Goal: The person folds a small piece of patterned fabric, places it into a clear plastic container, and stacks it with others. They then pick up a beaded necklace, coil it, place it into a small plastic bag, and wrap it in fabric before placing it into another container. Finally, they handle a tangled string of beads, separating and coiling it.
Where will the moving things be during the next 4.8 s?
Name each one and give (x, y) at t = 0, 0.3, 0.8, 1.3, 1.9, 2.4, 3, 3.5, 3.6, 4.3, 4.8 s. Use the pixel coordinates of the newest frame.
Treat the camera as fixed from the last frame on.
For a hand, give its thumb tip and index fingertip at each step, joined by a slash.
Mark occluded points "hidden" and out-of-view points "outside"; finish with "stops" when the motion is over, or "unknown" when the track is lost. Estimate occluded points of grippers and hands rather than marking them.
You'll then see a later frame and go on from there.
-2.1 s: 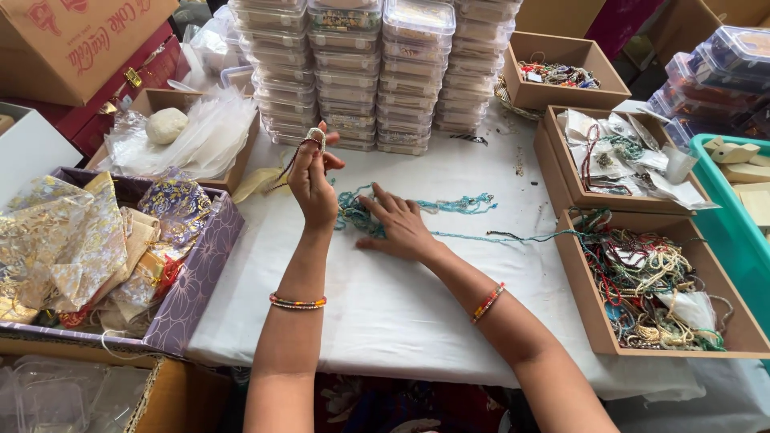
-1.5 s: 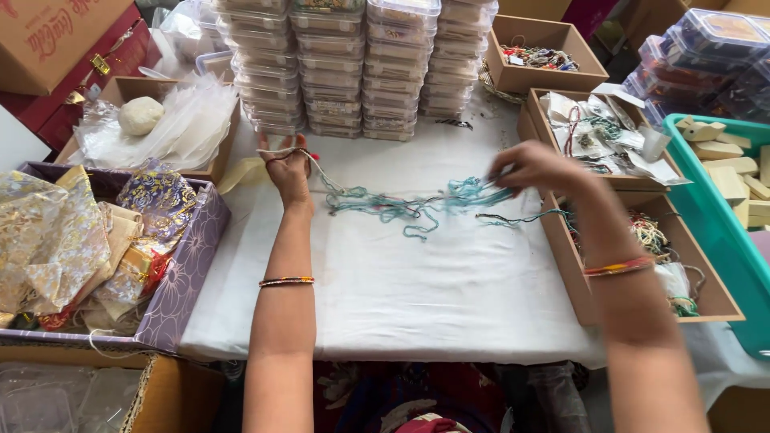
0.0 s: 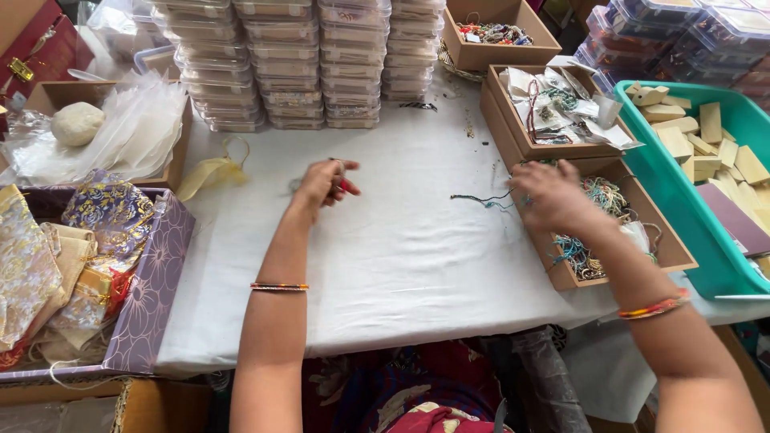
turquoise bead strands: (570, 238) (580, 210) stops
dark and white beaded necklace with red tassel: (337, 185) (342, 190) (329, 184) (327, 183) (339, 163) (355, 171) (353, 174) (353, 162) (361, 166) (374, 172) (368, 181)
thin dark and teal bead string: (484, 198) (535, 170) stops
left hand: (334, 166)/(347, 161) (333, 161)/(347, 182) (333, 161)/(333, 156) (327, 157)/(330, 156) (344, 158)/(343, 151) (346, 156)/(353, 162) (317, 178)/(313, 170) (307, 154)/(311, 159) (322, 150)/(329, 154) (357, 164)/(353, 176) (367, 163)/(360, 175)
right hand: (537, 211)/(512, 177) (559, 168)/(550, 165) (547, 257)/(513, 195) (563, 169)/(568, 159) (586, 163)/(590, 149) (385, 173)/(380, 170) (390, 157)/(393, 152) (397, 167)/(402, 165) (401, 167)/(403, 158) (398, 140)/(398, 156) (370, 172)/(367, 170)

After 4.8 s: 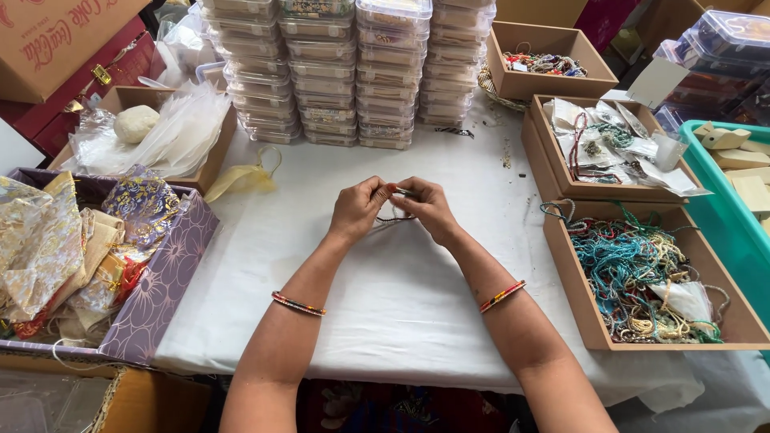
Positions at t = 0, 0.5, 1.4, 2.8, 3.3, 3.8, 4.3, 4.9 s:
left hand: (395, 185)/(387, 196) (393, 184)/(393, 195) (397, 188)/(392, 201) (371, 169)/(378, 187) (387, 187)/(393, 193) (378, 172)/(389, 170) (394, 201)/(391, 201) (381, 177)/(389, 184)
right hand: (397, 195)/(395, 192) (404, 204)/(400, 180) (409, 203)/(404, 170) (419, 174)/(415, 185) (389, 200)/(394, 196) (395, 196)/(400, 189) stops

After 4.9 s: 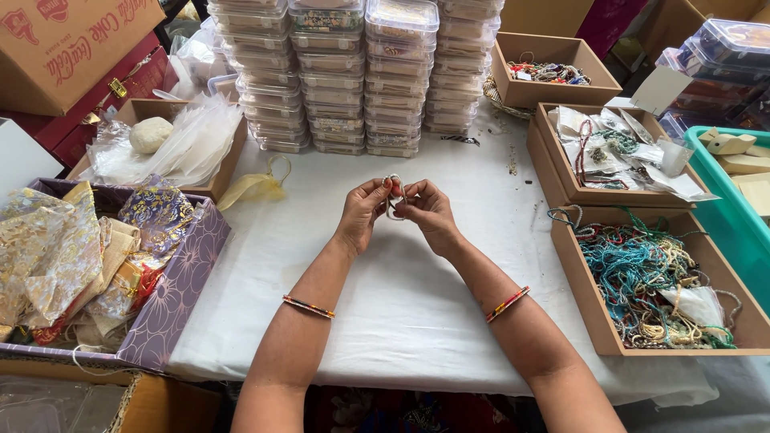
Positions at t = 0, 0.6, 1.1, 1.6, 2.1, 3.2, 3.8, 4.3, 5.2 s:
left hand: (388, 182)/(395, 189) (395, 206)/(395, 194) (392, 202)/(394, 200) (391, 184)/(396, 193) (382, 180)/(385, 191) (400, 194)/(400, 206) (383, 182)/(390, 187) (394, 194)/(397, 206) (408, 214)/(408, 208)

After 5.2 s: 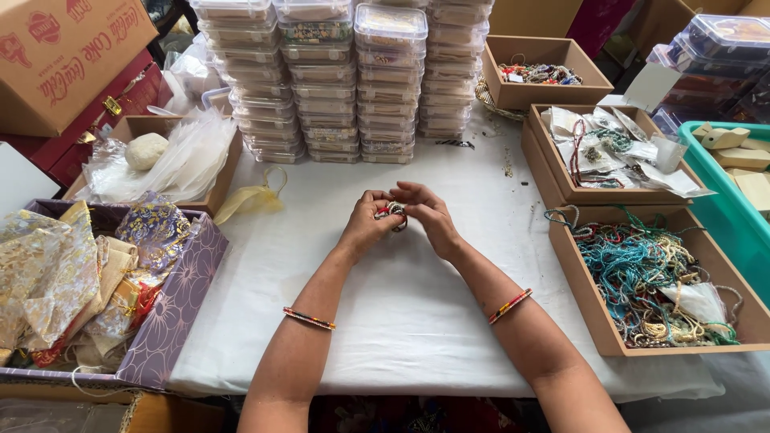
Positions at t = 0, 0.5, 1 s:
dark and white beaded necklace with red tassel: (391, 214) (381, 201) (380, 193)
left hand: (403, 217)/(403, 211) (386, 190)/(388, 193) (378, 179)/(385, 181)
right hand: (408, 208)/(398, 187) (395, 212)/(396, 201) (389, 207)/(394, 198)

